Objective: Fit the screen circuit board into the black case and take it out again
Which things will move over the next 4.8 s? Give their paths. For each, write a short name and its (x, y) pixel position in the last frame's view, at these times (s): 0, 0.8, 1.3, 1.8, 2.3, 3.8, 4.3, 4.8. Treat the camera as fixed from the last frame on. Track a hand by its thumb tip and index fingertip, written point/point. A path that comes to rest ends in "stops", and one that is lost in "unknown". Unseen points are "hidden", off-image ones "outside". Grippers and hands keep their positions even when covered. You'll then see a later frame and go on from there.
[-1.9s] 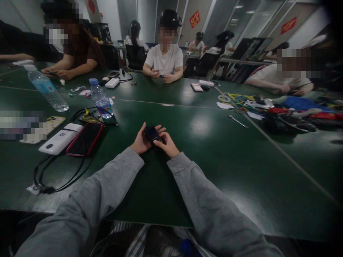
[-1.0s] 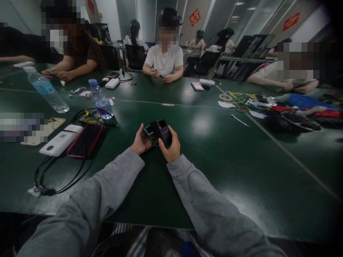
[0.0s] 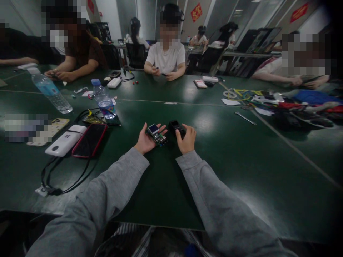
right hand: (178, 130)/(182, 124) (157, 143)/(157, 133) stops

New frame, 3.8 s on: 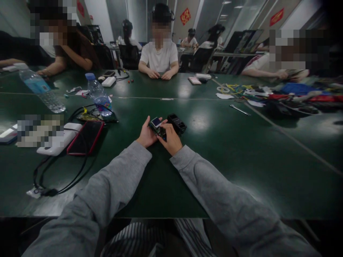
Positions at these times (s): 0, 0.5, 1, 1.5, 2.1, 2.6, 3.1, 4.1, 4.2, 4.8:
black plastic case: (176, 124) (176, 124) (176, 124) (176, 124) (175, 123) (170, 120) (158, 129) (162, 132) stops
right hand: (159, 136)/(158, 125) (159, 137)/(156, 129) (159, 137)/(158, 127) (159, 137)/(159, 126) (173, 124)/(178, 115) (172, 125)/(175, 114) (161, 136)/(159, 122) (165, 132)/(169, 127) (166, 133)/(170, 127) (167, 132)/(173, 129)

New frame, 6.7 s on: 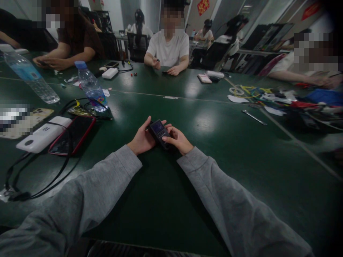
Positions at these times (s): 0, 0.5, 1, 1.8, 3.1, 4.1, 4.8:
black plastic case: (160, 134) (158, 133) (157, 132) (177, 122) (171, 125) stops
right hand: (162, 138)/(169, 134) (160, 136)/(166, 133) (155, 141)/(162, 123) (173, 128)/(183, 116) (169, 131)/(176, 118) stops

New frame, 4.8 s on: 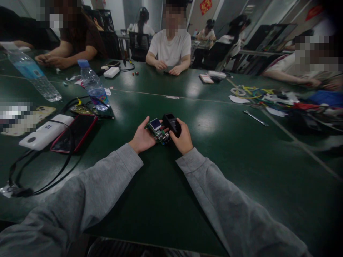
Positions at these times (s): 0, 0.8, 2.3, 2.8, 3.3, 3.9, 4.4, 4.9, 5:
black plastic case: (172, 126) (180, 120) (159, 133) (160, 133) (161, 134) (164, 131) (165, 132) (164, 128) (164, 129)
green circuit board with screen: (159, 131) (159, 131) (156, 128) (159, 128) (159, 127) (164, 124) (164, 125) (162, 123) (162, 123)
left hand: (150, 117)/(162, 120) (150, 117)/(162, 120) (152, 118)/(165, 119) (151, 116)/(167, 121) (152, 115)/(168, 121) (160, 120)/(168, 121) (162, 122)/(168, 121) (158, 120)/(165, 121) (159, 120)/(164, 122)
right hand: (171, 131)/(176, 118) (177, 127)/(188, 115) (161, 135)/(162, 130) (162, 137)/(166, 130) (163, 136)/(169, 133) (166, 131)/(171, 129) (166, 132)/(171, 129) (159, 138)/(167, 125) (159, 139)/(167, 124)

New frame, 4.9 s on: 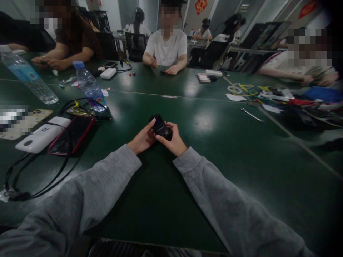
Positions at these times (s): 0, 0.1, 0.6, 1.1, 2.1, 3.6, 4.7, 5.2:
green circuit board with screen: (159, 122) (159, 122) (160, 121) (157, 120) (162, 125) (167, 122) (165, 120) (159, 122)
left hand: (156, 120)/(162, 120) (156, 120)/(161, 121) (157, 121)/(160, 122) (157, 123)/(159, 122) (160, 125)/(165, 124) (166, 134)/(163, 123) (161, 124)/(162, 124) (141, 114)/(159, 122)
right hand: (156, 137)/(165, 125) (156, 138)/(164, 123) (160, 136)/(163, 121) (158, 134)/(162, 120) (164, 135)/(166, 125) (167, 131)/(170, 122) (167, 130)/(169, 123) (160, 132)/(164, 123)

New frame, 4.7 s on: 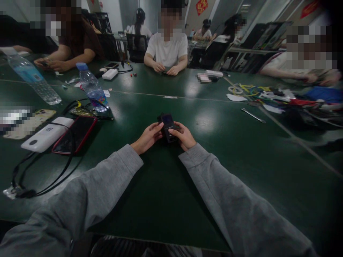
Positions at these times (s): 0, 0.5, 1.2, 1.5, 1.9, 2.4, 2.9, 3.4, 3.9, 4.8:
black plastic case: (168, 128) (163, 129) (155, 128) (157, 127) (177, 116) (174, 122) (174, 123) (172, 123) (161, 121) (155, 125)
green circuit board with screen: (167, 121) (161, 123) (154, 123) (154, 125) (155, 128) (157, 128) (157, 128) (152, 124) (151, 126) (150, 130)
left hand: (164, 125)/(164, 125) (143, 115)/(161, 123) (145, 117)/(158, 119) (146, 117)/(159, 119) (147, 116)/(158, 117) (147, 117)/(160, 118) (148, 117)/(159, 118) (142, 115)/(153, 115) (141, 114)/(154, 116) (140, 113)/(156, 117)
right hand: (169, 131)/(171, 123) (162, 133)/(166, 124) (159, 128)/(160, 121) (154, 133)/(159, 124) (173, 122)/(181, 114) (172, 124)/(178, 118) (172, 125)/(178, 117) (173, 127)/(177, 116) (163, 128)/(168, 113) (156, 133)/(158, 118)

